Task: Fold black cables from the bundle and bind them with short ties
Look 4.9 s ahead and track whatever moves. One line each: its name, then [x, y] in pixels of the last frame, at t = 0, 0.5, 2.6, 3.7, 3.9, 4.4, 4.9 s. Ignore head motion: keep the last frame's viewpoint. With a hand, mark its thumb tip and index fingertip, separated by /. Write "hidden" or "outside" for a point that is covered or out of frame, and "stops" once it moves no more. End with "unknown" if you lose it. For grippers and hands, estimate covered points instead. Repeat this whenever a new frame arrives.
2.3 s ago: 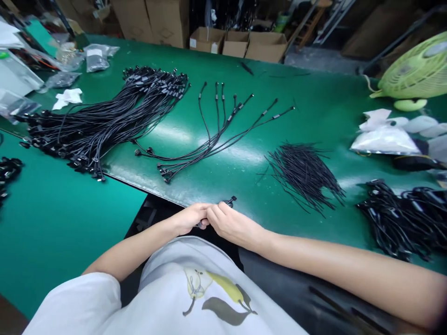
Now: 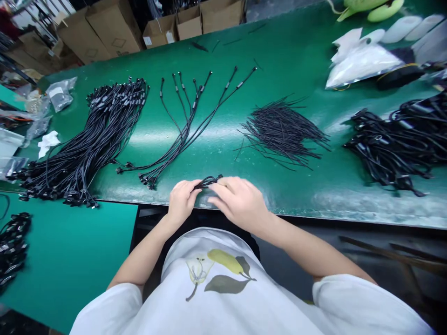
black cable: [206, 183] [218, 177] outside hidden hidden hidden hidden
black cable: [178, 141] [178, 141] [178, 141] [177, 138] [158, 116] [126, 89] [163, 185]
left hand: [202, 190]/[205, 183] [213, 177]/[214, 163] [163, 174]/[163, 164] [141, 170]/[145, 166] [139, 166]/[143, 163] [82, 154]/[91, 157] [146, 178]/[153, 178]
right hand: [207, 194]/[209, 190] [226, 184]/[228, 184] outside [176, 130]/[176, 133] [161, 106]/[160, 107] [138, 66]/[157, 65] [167, 178]/[180, 175]

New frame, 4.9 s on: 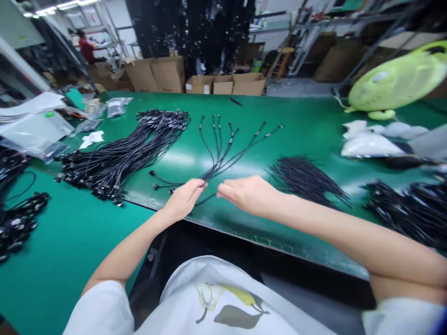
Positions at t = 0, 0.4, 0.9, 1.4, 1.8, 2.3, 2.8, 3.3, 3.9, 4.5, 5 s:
black cable: [207, 198] [178, 167] [193, 164] [182, 162] [218, 201] [218, 197] [231, 220] [227, 236] [248, 229] [243, 212] [240, 209]
short black tie: hidden hidden hidden hidden hidden hidden hidden hidden hidden [304, 183] [236, 207]
left hand: [200, 187]/[203, 189] [156, 175]/[166, 171] [174, 169]/[184, 168] [158, 168]/[163, 159] [217, 204]/[221, 210] [218, 204]/[218, 213] [233, 220]/[234, 235] [233, 240]/[226, 245] [246, 228]/[239, 238] [250, 211]/[248, 219] [239, 215]/[241, 214]
right hand: [221, 192]/[229, 193] [253, 176]/[251, 176] [251, 200]/[255, 202] [254, 190]/[246, 184] [229, 199]/[229, 200] [235, 186]/[223, 192] [247, 184]/[228, 198] [232, 239]/[231, 241] [268, 215]/[265, 217] [301, 185]/[299, 187] [244, 220]/[237, 219]

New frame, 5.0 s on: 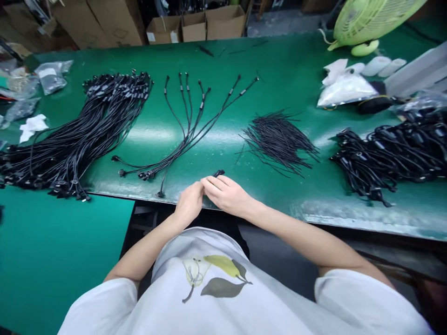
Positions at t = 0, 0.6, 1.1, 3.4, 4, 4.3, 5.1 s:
black cable: [210, 183] [197, 205] [189, 174] hidden hidden hidden hidden
black cable: [182, 147] [182, 147] [182, 147] [182, 147] [187, 127] [146, 123] [144, 149]
short black tie: [203, 182] [195, 179] [188, 176] hidden hidden hidden hidden
left hand: [207, 190]/[209, 189] [203, 204]/[204, 209] [182, 172]/[195, 174] [171, 158]/[172, 159] [147, 157]/[149, 159] [103, 156]/[111, 158] [116, 157]/[127, 163]
right hand: [209, 195]/[206, 194] [202, 202]/[208, 204] [194, 173]/[196, 181] unknown

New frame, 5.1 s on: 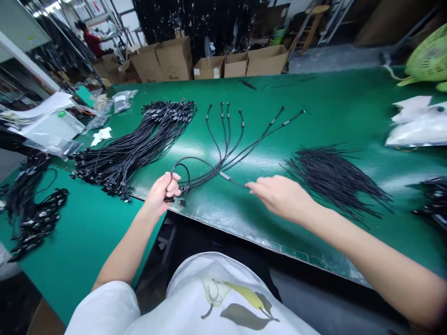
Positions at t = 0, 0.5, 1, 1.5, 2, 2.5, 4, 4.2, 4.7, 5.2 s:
black cable: [189, 166] [223, 196] [223, 206] [231, 216] [239, 218] [238, 246] [237, 206] [224, 223] [229, 218] [226, 203]
left hand: [169, 170]/[176, 176] [221, 200]/[225, 207] [217, 201]/[219, 212] [240, 230]/[240, 235] [236, 225]/[231, 234] [239, 251]/[235, 254] [229, 212]/[234, 213] [224, 222]/[227, 229] [228, 227]/[228, 228] [212, 203]/[231, 224]
right hand: [253, 193]/[250, 192] [233, 193]/[230, 191] [234, 195]/[227, 196] [256, 196]/[231, 203] [264, 202]/[241, 204] [241, 254]/[245, 253] [238, 220]/[232, 219] [227, 226]/[229, 226] [228, 222]/[232, 226] [227, 211]/[229, 221]

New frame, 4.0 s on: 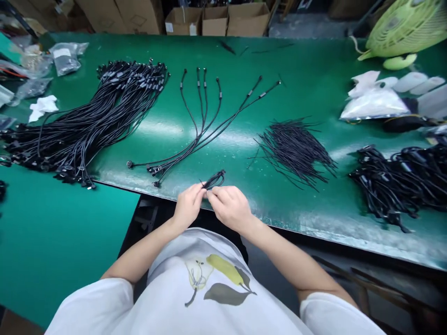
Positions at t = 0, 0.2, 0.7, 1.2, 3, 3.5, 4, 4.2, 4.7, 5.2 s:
black cable: [212, 182] [198, 200] [202, 197] [197, 182] outside hidden hidden hidden hidden hidden
black cable: [198, 139] [198, 139] [198, 139] [198, 139] [198, 139] [198, 139] [198, 139] [195, 135] [192, 134] [138, 95]
left hand: [203, 190]/[209, 189] [199, 199]/[203, 206] [203, 203]/[203, 204] [185, 182]/[206, 201] unknown
right hand: [211, 197]/[206, 196] [202, 203]/[204, 203] [203, 199]/[207, 203] [200, 189]/[203, 199] outside [286, 161]/[279, 159] [200, 126]/[199, 128] [199, 117]/[193, 118] [203, 128]/[201, 129] [211, 93]/[210, 96]

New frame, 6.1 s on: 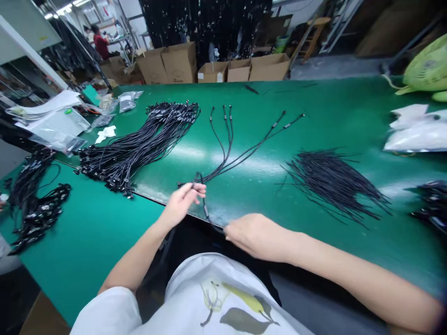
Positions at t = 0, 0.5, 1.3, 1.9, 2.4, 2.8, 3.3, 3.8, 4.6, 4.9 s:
black cable: [200, 189] [221, 203] [228, 234] [236, 227] [234, 227] [234, 227] [231, 231] [234, 255] [238, 228] [240, 222]
short black tie: hidden hidden hidden hidden hidden hidden hidden hidden [391, 193] [403, 201]
left hand: [197, 190]/[204, 189] [215, 202]/[214, 219] [230, 237]/[239, 252] [236, 232]/[242, 241] [244, 243]/[241, 245] [237, 222]/[237, 240] [235, 227]/[228, 237] [232, 255]/[229, 258] [245, 224]/[241, 234] [247, 220]/[247, 229]
right hand: [229, 234]/[235, 239] [233, 187]/[231, 202] [219, 218]/[217, 215] [235, 203]/[234, 208] [236, 202]/[234, 209] [243, 206]/[239, 208] [236, 232]/[227, 225] [241, 261]/[244, 268] [388, 193]/[390, 192] [406, 206]/[395, 207]

